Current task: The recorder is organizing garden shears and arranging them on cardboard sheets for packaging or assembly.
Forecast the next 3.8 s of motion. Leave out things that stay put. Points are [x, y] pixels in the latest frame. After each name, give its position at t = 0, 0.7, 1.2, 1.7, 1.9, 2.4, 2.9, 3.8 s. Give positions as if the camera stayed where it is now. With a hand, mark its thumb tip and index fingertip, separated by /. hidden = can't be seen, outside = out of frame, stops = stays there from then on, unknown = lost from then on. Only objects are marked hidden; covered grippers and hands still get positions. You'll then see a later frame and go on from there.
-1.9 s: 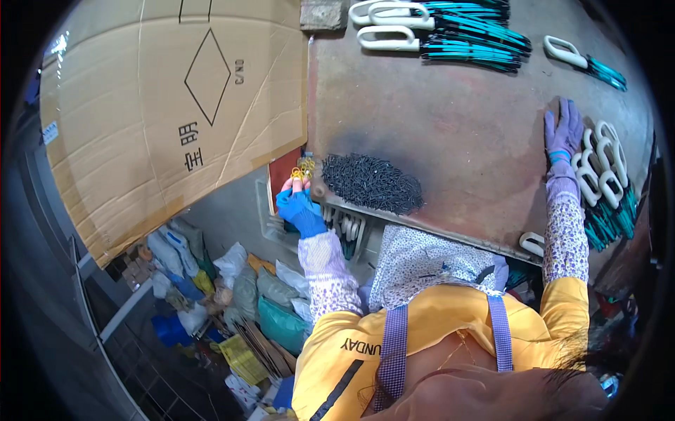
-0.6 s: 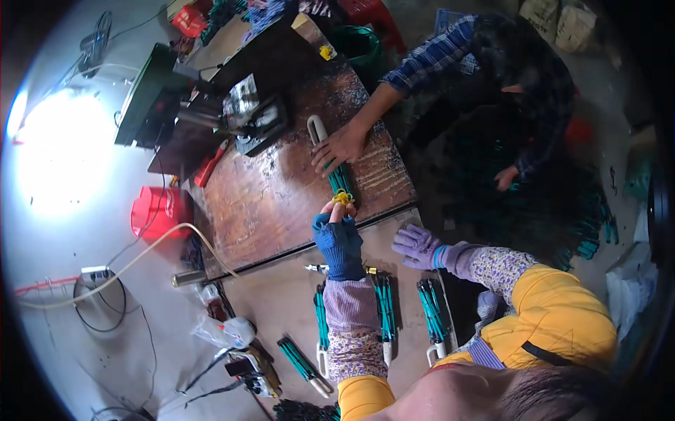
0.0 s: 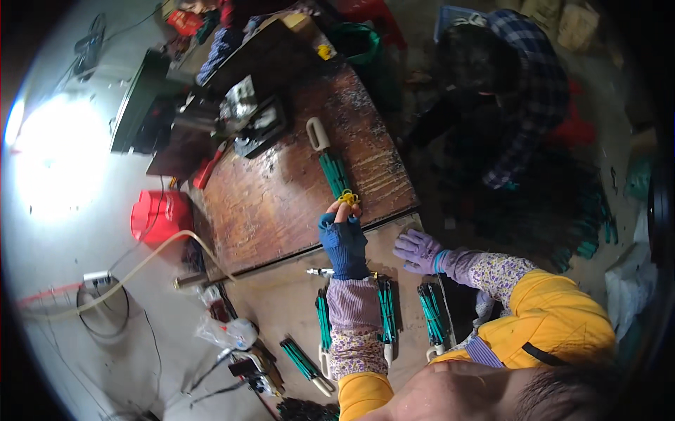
bunch of yellow rubber bands: [348, 198] outside outside outside outside outside stops
left hand: [343, 208]/[345, 200] [359, 404]/[355, 399] outside outside outside outside outside outside
right hand: [408, 267]/[397, 252] [413, 249]/[405, 238] [409, 390]/[394, 394] [413, 385]/[397, 391] unknown

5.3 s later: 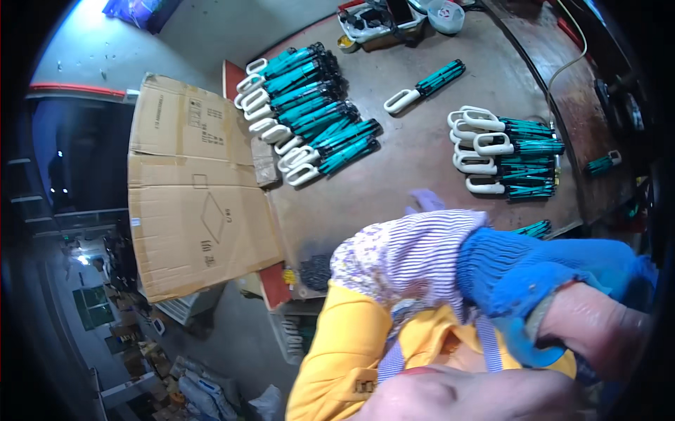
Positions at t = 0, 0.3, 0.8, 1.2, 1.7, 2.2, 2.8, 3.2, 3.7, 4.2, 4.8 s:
silver pneumatic screwdriver: hidden hidden [568, 156] [568, 156] [557, 140] [569, 119] [571, 118] stops
teal folded frame with white loop handle: [520, 233] [520, 233] [520, 233] [520, 233] [520, 233] [520, 233] [521, 230] [527, 222] [541, 221] stops
teal folded frame with white loop handle: hidden hidden [523, 186] [523, 186] [523, 186] [523, 186] [523, 186] [524, 199] [546, 194] [556, 196] [556, 196]
teal folded frame with white loop handle: hidden hidden hidden hidden hidden hidden hidden [539, 172] [539, 172] [539, 173] [549, 150]
left hand: [594, 320]/[611, 319] [586, 388]/[608, 373] [78, 240]/[93, 288] [374, 126]/[363, 116] [476, 149]/[465, 119] [460, 148]/[433, 130] [482, 157]/[474, 157] [478, 185]/[463, 176] [503, 217]/[491, 204] [490, 177]/[483, 175] [502, 158]/[499, 158]
right hand: [410, 212]/[411, 190] [438, 214]/[439, 195] [458, 215]/[460, 201] [549, 168]/[557, 163] [550, 156]/[561, 147] [565, 131]/[574, 126] [520, 233]/[526, 213] [535, 235]/[535, 216] [553, 210]/[551, 199] [541, 192]/[540, 172] [552, 163]/[547, 146]

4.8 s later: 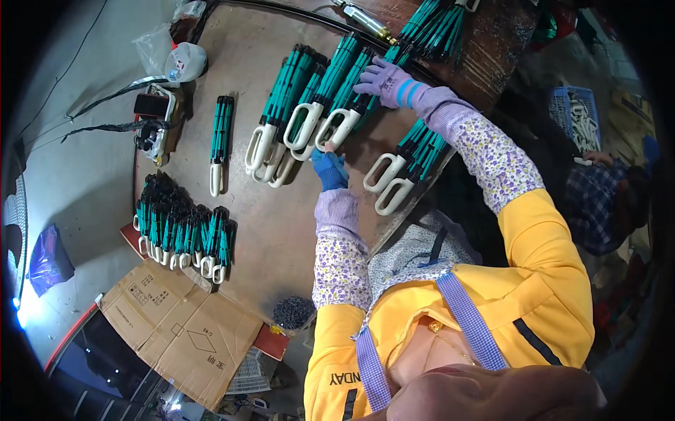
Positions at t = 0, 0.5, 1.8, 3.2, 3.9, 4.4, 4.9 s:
teal folded frame with white loop handle: [418, 168] [418, 168] [425, 179] stops
teal folded frame with white loop handle: [362, 100] [392, 134] [383, 138] hidden hidden hidden hidden
teal folded frame with white loop handle: [325, 92] [325, 92] [322, 96] [336, 93] [329, 112] stops
teal folded frame with white loop handle: hidden [294, 122] [294, 122] [294, 122] [294, 122] [278, 94] [282, 90]
teal folded frame with white loop handle: [276, 107] [276, 107] [276, 107] [276, 107] [276, 107] [237, 104] [256, 65]
left hand: [327, 147]/[328, 144] [357, 173]/[358, 176] [398, 211]/[392, 214] [313, 130]/[307, 125] [303, 135]/[297, 126] [242, 144]/[233, 145] [256, 106]/[244, 103]
right hand: [385, 98]/[362, 90] [401, 126]/[379, 110] [346, 110]/[334, 93] [348, 99]/[337, 95] [335, 116]/[327, 114] [297, 98]/[287, 90] [294, 78]/[285, 66]

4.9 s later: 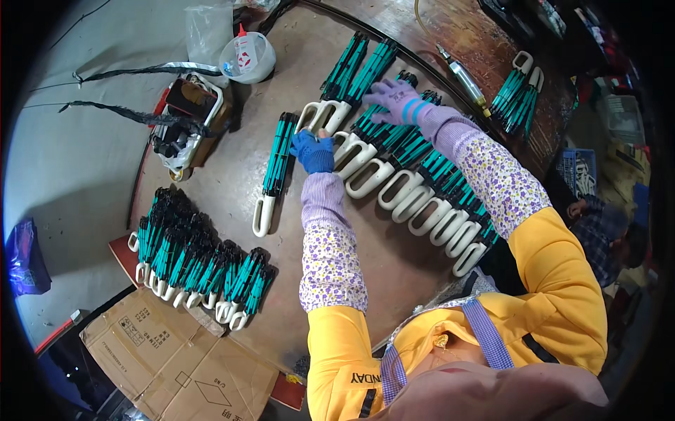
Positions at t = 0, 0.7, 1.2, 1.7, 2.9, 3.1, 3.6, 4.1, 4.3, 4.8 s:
teal folded frame with white loop handle: [274, 174] [274, 174] [266, 170] [318, 62] [310, 92] [310, 92] hidden hidden hidden hidden
teal folded frame with white loop handle: [353, 89] [352, 96] [339, 95] [342, 92] [342, 92] [342, 92] hidden hidden hidden hidden
teal folded frame with white loop handle: hidden hidden hidden hidden [255, 316] [255, 316] [255, 316] [257, 316] [262, 315] [276, 322]
left hand: [321, 135]/[306, 128] [289, 172]/[266, 163] [270, 207]/[252, 199] [293, 105]/[286, 84] [351, 329]/[339, 324] [298, 315]/[288, 313] [277, 292]/[288, 291] [270, 294]/[277, 287] [275, 297]/[279, 292] [277, 302]/[285, 299]
right hand: [377, 115]/[369, 99] [345, 98]/[335, 80] [338, 111]/[324, 85] [363, 130]/[355, 115] [322, 241]/[313, 233] [287, 262]/[273, 252] [194, 269]/[165, 255] [220, 284]/[190, 269] [230, 285]/[203, 268] [258, 284]/[232, 266]

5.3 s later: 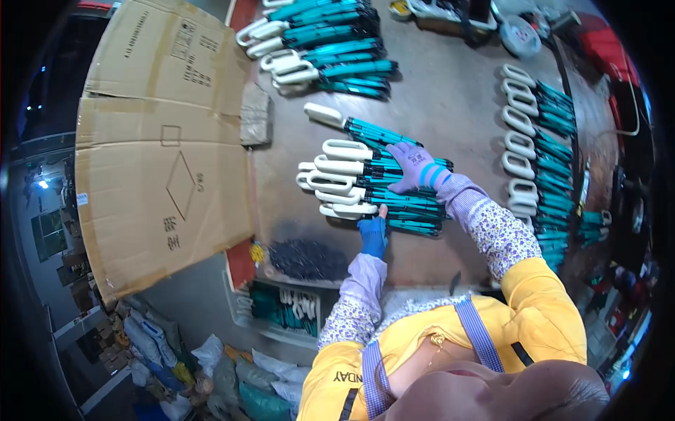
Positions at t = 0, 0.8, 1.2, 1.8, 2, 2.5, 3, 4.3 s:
teal folded frame with white loop handle: [361, 128] [403, 122] stops
teal folded frame with white loop handle: [380, 218] [415, 275] [417, 272] [437, 274] stops
teal folded frame with white loop handle: [374, 193] [409, 240] [409, 240] [418, 222] [419, 212] [439, 219] [434, 205] [433, 219]
teal folded frame with white loop handle: hidden [374, 226] [374, 226] [374, 226] [374, 226] [374, 226] [375, 217] [442, 244]
teal folded frame with white loop handle: [380, 168] [412, 205] [419, 181] [414, 173] stops
teal folded frame with white loop handle: [386, 157] [448, 196] [451, 170] [448, 161] stops
left hand: [382, 207]/[381, 209] [402, 259]/[405, 267] [405, 261]/[407, 266] [388, 244]/[373, 235] [390, 236]/[372, 230] [375, 235]/[363, 226] [377, 224]/[379, 208] [418, 252]/[423, 238]
right hand: [394, 185]/[390, 146] [442, 208]/[445, 174] [445, 185]/[445, 157] [436, 234]/[431, 213] [441, 223]/[435, 203] [456, 228]/[457, 216] [451, 202]/[455, 194] [445, 208]/[449, 201]

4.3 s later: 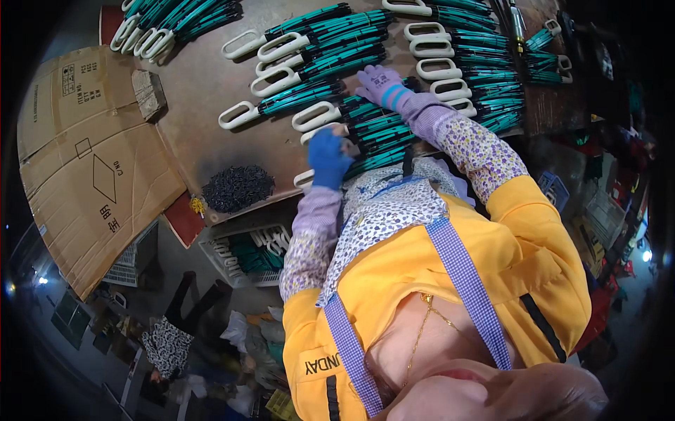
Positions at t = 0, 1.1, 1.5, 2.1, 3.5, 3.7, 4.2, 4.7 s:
teal folded frame with white loop handle: [285, 32] [285, 32] [285, 32] [285, 32] [285, 32] [285, 32] [282, 16] [305, 17]
teal folded frame with white loop handle: [278, 103] [278, 103] [279, 101] [264, 105] [350, 107] stops
teal folded frame with white loop handle: [316, 71] [316, 71] [316, 71] [316, 71] [316, 71] [321, 74] [330, 75] [340, 96]
teal folded frame with white loop handle: [322, 37] [322, 37] [319, 29] [314, 18] [321, 33] [319, 33] [308, 31] [308, 31]
left hand: [343, 145]/[339, 128] [274, 126]/[253, 120] [270, 120]/[254, 109] [248, 143]/[236, 133] [306, 91]/[296, 79] [285, 69]/[265, 58] [290, 75]/[268, 61] [269, 119]/[247, 113]
right hand: [360, 91]/[364, 83] [347, 101]/[329, 74] [347, 66]/[315, 35] [355, 43]/[309, 20] [333, 54]/[310, 34] [322, 44]/[307, 32] [293, 20]/[276, 10] [332, 12]/[308, 2]

